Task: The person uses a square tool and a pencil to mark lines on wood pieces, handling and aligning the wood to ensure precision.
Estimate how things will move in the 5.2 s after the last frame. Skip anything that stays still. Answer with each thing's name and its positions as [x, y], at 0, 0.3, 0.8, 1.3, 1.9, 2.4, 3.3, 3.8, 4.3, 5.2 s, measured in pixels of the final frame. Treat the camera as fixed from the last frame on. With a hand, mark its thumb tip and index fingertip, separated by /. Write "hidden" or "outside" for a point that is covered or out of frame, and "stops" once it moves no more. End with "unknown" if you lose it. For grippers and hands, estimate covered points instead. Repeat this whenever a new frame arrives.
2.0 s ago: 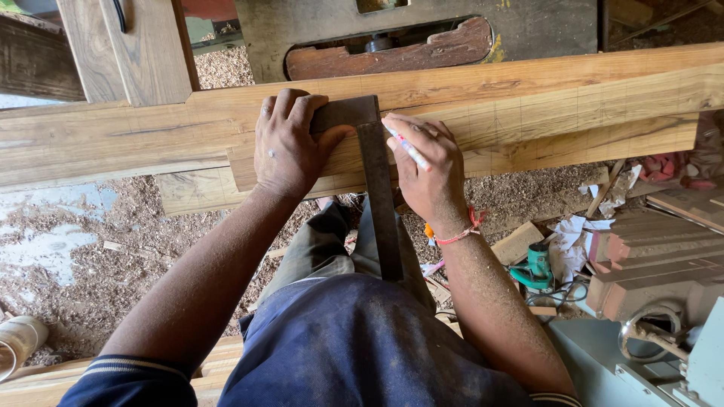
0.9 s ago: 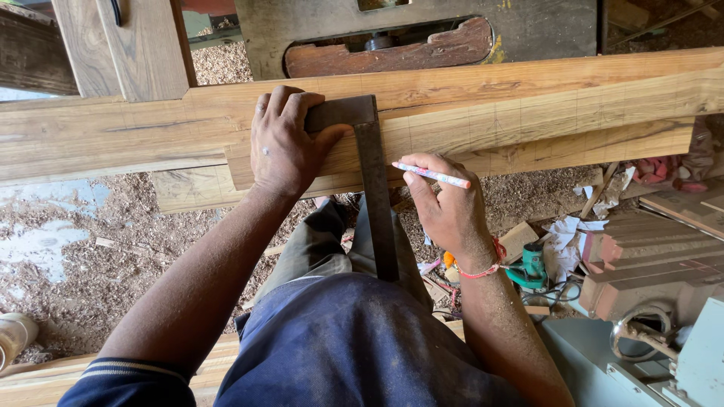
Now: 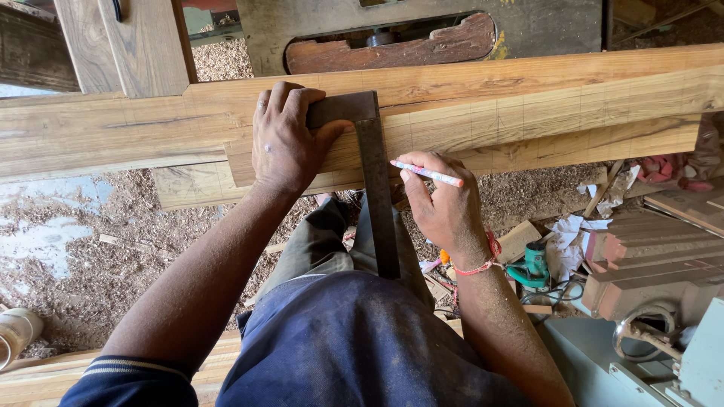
metal try square: [376, 172] [376, 172] [376, 174] [373, 174] [129, 129] [317, 129] [325, 147] [330, 134] stops
white and pink pencil: [428, 173] [423, 172] [409, 135] [415, 178] [505, 168] [462, 201] [435, 185] [432, 179] [433, 176] [389, 154]
left hand: [348, 127]/[315, 97] [348, 126]/[315, 96] [347, 127]/[315, 98] [344, 128]/[316, 98] [280, 95]/[296, 97] [434, 182]/[402, 129] [413, 224]/[401, 202] [404, 199]/[398, 187] [405, 198]/[400, 183] [406, 191]/[400, 180]
right hand: [406, 170]/[404, 160] [404, 170]/[402, 162] [395, 131]/[391, 119] [404, 183]/[397, 178] [476, 163]/[457, 151] [418, 212]/[407, 199] [413, 208]/[413, 177] [412, 200]/[409, 173] [415, 197]/[411, 172] [366, 166]/[359, 157]

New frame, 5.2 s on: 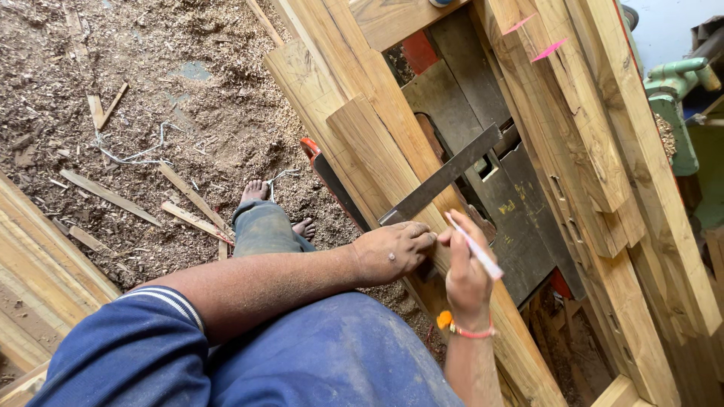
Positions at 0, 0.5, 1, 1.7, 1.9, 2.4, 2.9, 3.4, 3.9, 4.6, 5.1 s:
metal try square: [432, 187] [435, 183] [432, 189] [430, 177] [418, 169] [416, 167] [416, 165] [418, 166] [413, 172] [417, 170] [418, 168]
white and pink pencil: [474, 245] [432, 181] [464, 200] [433, 274] [424, 263] [423, 260] [424, 258] [425, 259] [415, 162] [440, 162] [428, 262]
left hand: [420, 263]/[421, 253] [414, 266]/[411, 261] [421, 265]/[421, 255] [413, 253]/[425, 228] [404, 249]/[415, 227] [404, 247]/[411, 235] [404, 246]/[411, 236] [405, 247]/[412, 234] [401, 246]/[402, 239] [401, 246]/[403, 237] [400, 248]/[408, 235]
right hand: [456, 233]/[449, 221] [407, 189]/[410, 192] [450, 186]/[448, 178] [407, 267]/[430, 252] [398, 258]/[422, 241] [393, 254]/[418, 239] [396, 252]/[419, 238] [403, 251]/[421, 238] [400, 163]/[397, 167] [428, 154]/[431, 151] [403, 262]/[424, 240]

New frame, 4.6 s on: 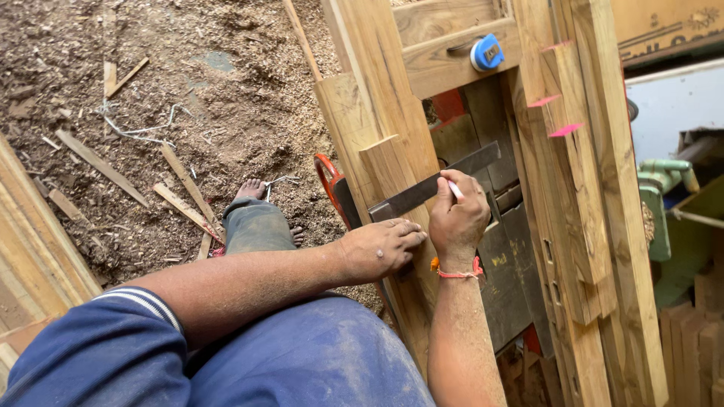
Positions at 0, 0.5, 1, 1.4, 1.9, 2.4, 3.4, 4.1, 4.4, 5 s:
metal try square: [425, 190] [433, 190] [425, 188] [427, 188] [431, 187] [420, 192] [386, 35] [427, 16] [433, 23] [453, 7]
white and pink pencil: [454, 188] [426, 282] [423, 272] [426, 273] [448, 212] [445, 172] [464, 336] [433, 314] [427, 310] [430, 247]
left hand: [401, 263]/[403, 254] [399, 265]/[408, 252] [398, 260]/[409, 240] [398, 264]/[406, 247] [403, 256]/[409, 241] [396, 256]/[403, 245] [409, 130]/[408, 106] [409, 129]/[426, 90] [413, 147]/[434, 113] [381, 187]/[439, 159]
right hand: [443, 178]/[445, 175] [402, 279]/[425, 260] [402, 275]/[422, 255] [407, 274]/[422, 257] [440, 215]/[430, 209] [429, 171]/[427, 172] [461, 327]/[461, 316] [436, 299]/[424, 295] [429, 292]/[422, 284] [430, 234]/[424, 225]

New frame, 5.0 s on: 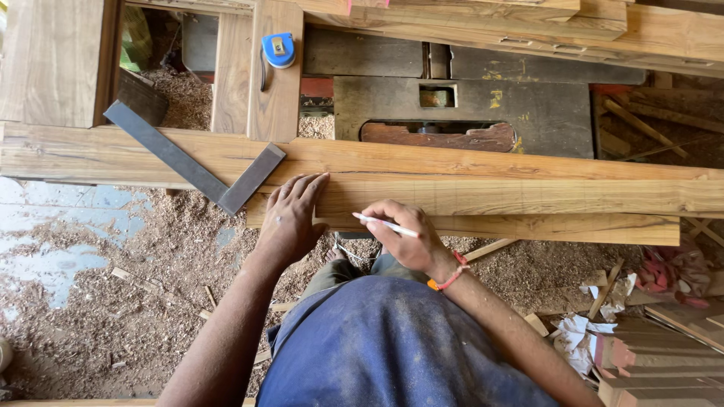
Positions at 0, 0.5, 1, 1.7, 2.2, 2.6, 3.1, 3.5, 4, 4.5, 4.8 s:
white and pink pencil: [386, 225] [373, 210] [416, 207] [480, 202] [507, 210] [572, 223] [578, 223] [619, 226] [659, 233] [620, 203] [566, 189]
long wood piece with pencil lines: [520, 198] [520, 198] [520, 198] [520, 198] [520, 198] [520, 198] [520, 198] [520, 198] [520, 198] [540, 195] [543, 190]
left hand: [325, 230]/[324, 171] [322, 224]/[325, 170] [323, 222]/[325, 171] [320, 223]/[322, 171] [318, 219]/[319, 169] [315, 217]/[313, 168] [319, 215]/[298, 164] [312, 209]/[295, 160] [298, 207]/[276, 154] [312, 210]/[286, 147] [317, 207]/[294, 149]
right hand: [371, 223]/[367, 219] [362, 207]/[358, 204] [404, 203]/[399, 202] [466, 194]/[459, 196] [490, 205]/[486, 203] [552, 210]/[546, 206] [565, 215]/[557, 217] [608, 216]/[602, 211] [650, 218]/[649, 209] [583, 210]/[621, 178] [537, 219]/[563, 165]

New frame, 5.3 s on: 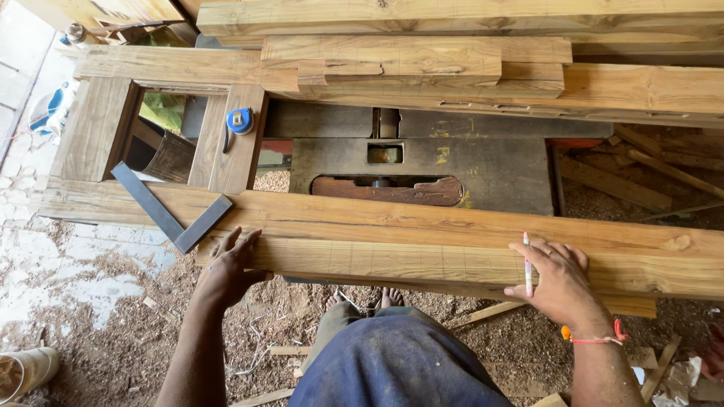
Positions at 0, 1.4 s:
white and pink pencil: [527, 265] [538, 237]
long wood piece with pencil lines: [481, 266] [457, 238]
left hand: [273, 279]/[258, 229] [253, 216]/[243, 223]
right hand: [505, 295]/[514, 243] [507, 260]/[521, 223]

